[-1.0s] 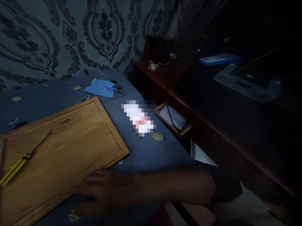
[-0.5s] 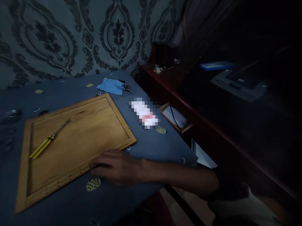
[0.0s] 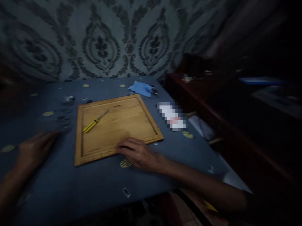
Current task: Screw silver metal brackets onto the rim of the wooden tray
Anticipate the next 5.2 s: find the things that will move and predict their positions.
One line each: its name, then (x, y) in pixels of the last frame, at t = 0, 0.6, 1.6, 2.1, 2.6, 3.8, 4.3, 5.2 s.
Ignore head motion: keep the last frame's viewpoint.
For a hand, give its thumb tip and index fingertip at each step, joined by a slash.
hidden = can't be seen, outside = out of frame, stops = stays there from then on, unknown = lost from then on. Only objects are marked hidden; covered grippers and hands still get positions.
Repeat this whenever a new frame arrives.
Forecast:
yellow-handled screwdriver: (93, 123) (93, 123) (93, 123) (93, 123) (93, 123) (104, 121) stops
left hand: (59, 136)/(61, 135) (50, 135)/(51, 139) (47, 136)/(51, 134) (72, 131)/(75, 128) (93, 128)/(92, 129) (102, 128)/(99, 127) unknown
right hand: (124, 153)/(117, 153) (123, 150)/(113, 152) (122, 150)/(114, 152) (118, 148)/(111, 151) (111, 142)/(104, 139) (144, 122)/(140, 117) (148, 122)/(140, 117) (145, 118)/(143, 114)

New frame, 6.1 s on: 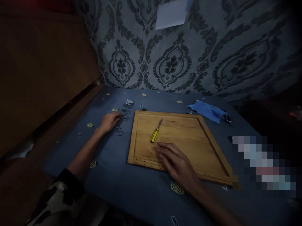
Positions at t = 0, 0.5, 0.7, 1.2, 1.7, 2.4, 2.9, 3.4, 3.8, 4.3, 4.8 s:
silver metal hook bracket: (118, 132) (118, 132) (118, 132) (119, 131) (118, 131) (119, 131) (119, 131) (118, 131) (119, 129) (118, 130) (123, 138)
left hand: (119, 118)/(121, 118) (114, 131)/(113, 129) (115, 131)/(113, 130) (115, 131)/(114, 131) (115, 131)/(115, 130) (115, 132)/(115, 132) (116, 131)/(115, 132) (118, 129)/(115, 129) (117, 128)/(114, 126) (117, 128)/(116, 124) (125, 133)/(121, 131)
right hand: (162, 154)/(154, 151) (161, 155)/(154, 152) (160, 156)/(151, 153) (158, 158)/(150, 156) (157, 159)/(149, 157) (157, 159)/(149, 158) (157, 159)/(149, 158) (157, 160)/(149, 158) (156, 159)/(149, 158) (156, 160)/(149, 158) (140, 161)/(134, 158)

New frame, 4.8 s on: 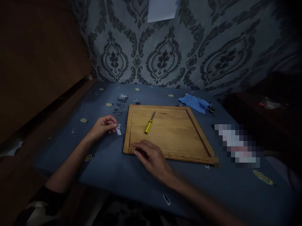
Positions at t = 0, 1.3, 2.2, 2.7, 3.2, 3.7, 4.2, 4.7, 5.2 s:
silver metal hook bracket: (118, 130) (129, 153) (131, 152) (131, 152) (131, 153) stops
left hand: (120, 125)/(116, 124) (127, 145)/(126, 139) (130, 162)/(131, 149) (131, 162)/(132, 148) (131, 161)/(132, 148) (130, 161)/(133, 148) (130, 161)/(132, 148) (131, 162)/(132, 147) (127, 156)/(132, 147)
right hand: (135, 149)/(130, 147) (125, 160)/(124, 165) (127, 158)/(127, 165) (127, 158)/(128, 166) (138, 158)/(133, 156) (138, 159)/(131, 155) (138, 159)/(130, 154) (137, 160)/(129, 153) (140, 161)/(136, 151)

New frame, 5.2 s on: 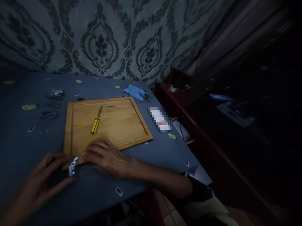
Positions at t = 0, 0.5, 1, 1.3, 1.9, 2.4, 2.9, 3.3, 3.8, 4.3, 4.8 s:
yellow-handled screwdriver: (97, 121) (97, 121) (95, 120) (103, 114) stops
left hand: (69, 170)/(74, 156) (71, 172)/(74, 159) (73, 172)/(74, 158) (73, 174)/(74, 158) (70, 176)/(72, 158) (74, 176)/(77, 156) stops
right hand: (88, 167)/(83, 157) (92, 160)/(83, 158) (92, 133)/(90, 127) (103, 125)/(99, 119) (84, 163)/(79, 162) (85, 165)/(76, 164) (85, 166)/(77, 164) (86, 165)/(77, 163) (86, 165)/(76, 164) (86, 162)/(78, 163) (86, 163)/(79, 163)

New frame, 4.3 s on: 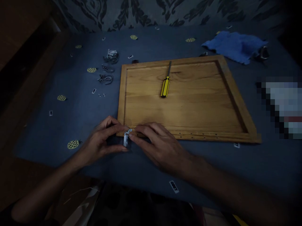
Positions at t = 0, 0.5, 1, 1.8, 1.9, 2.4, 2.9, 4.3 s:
right hand: (139, 141)/(130, 137) (139, 141)/(130, 137) (138, 142)/(129, 136) (136, 143)/(128, 139) (137, 143)/(128, 139) (136, 144)/(126, 139) (136, 143)/(127, 139) (133, 144)/(126, 142)

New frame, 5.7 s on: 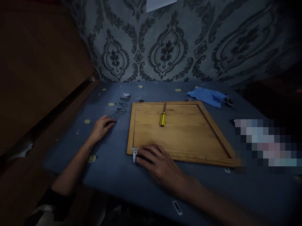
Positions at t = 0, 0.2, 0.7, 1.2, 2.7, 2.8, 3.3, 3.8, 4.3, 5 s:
silver metal hook bracket: (121, 111) (121, 111) (121, 111) (121, 111) (121, 111) (121, 119) (121, 118) (123, 109) stops
small silver screw: (118, 122) (118, 122) (118, 122) (118, 122) (118, 122) (118, 122) (118, 122) (118, 122) (119, 122) (126, 125)
left hand: (114, 123)/(116, 122) (114, 124)/(115, 125) (112, 116)/(116, 114) (117, 109)/(118, 110) (117, 115)/(117, 114) (118, 119)/(117, 117) (121, 118)/(120, 116) (122, 111)/(119, 110) (118, 121)/(118, 121) (129, 125)/(123, 124)

